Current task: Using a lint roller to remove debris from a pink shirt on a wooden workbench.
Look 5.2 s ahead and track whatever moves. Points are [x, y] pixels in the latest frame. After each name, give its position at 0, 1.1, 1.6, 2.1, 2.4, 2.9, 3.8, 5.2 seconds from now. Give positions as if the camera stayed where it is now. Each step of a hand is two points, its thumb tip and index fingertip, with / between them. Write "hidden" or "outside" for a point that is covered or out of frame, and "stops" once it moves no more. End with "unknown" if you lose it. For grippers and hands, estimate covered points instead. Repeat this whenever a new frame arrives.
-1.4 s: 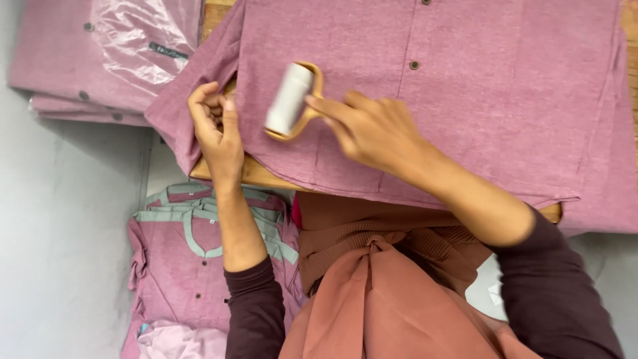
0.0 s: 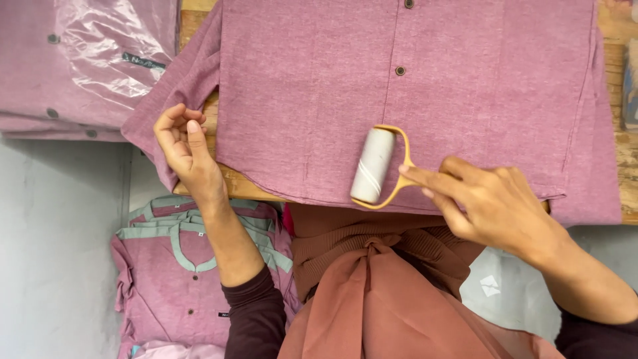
yellow-handled lint roller: [396, 172] [340, 93] [342, 93] outside [399, 52] [470, 8] outside outside
pink long-sleeved button shirt: [399, 90] [399, 90] [399, 90] [399, 90] [399, 90] [399, 90] [434, 117] [473, 171]
left hand: [190, 122]/[182, 108] [210, 119]/[205, 107] [227, 118]/[223, 107] [232, 117]/[231, 109] [234, 120]/[232, 112] [241, 119]/[238, 111] [293, 152]/[302, 141] [417, 284]/[401, 278]
right hand: [431, 188]/[405, 170] [364, 110]/[350, 99] [367, 109]/[349, 88] outside [426, 67]/[408, 44] [488, 23]/[479, 5] outside [438, 271]/[430, 263]

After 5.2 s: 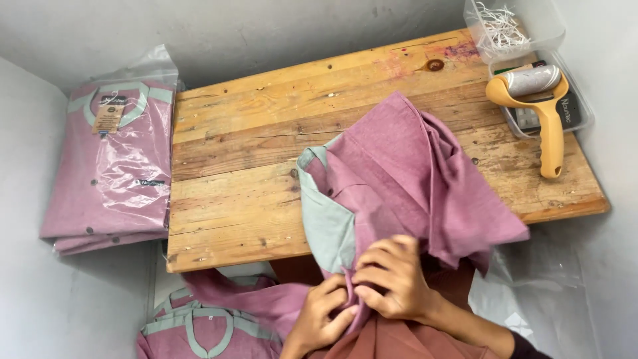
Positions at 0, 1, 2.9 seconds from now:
pink long-sleeved button shirt: [394, 199] [431, 223] hidden
left hand: [358, 307]/[351, 307] [408, 282]/[424, 239] unknown
right hand: [356, 285]/[357, 283] [463, 306]/[458, 279] unknown

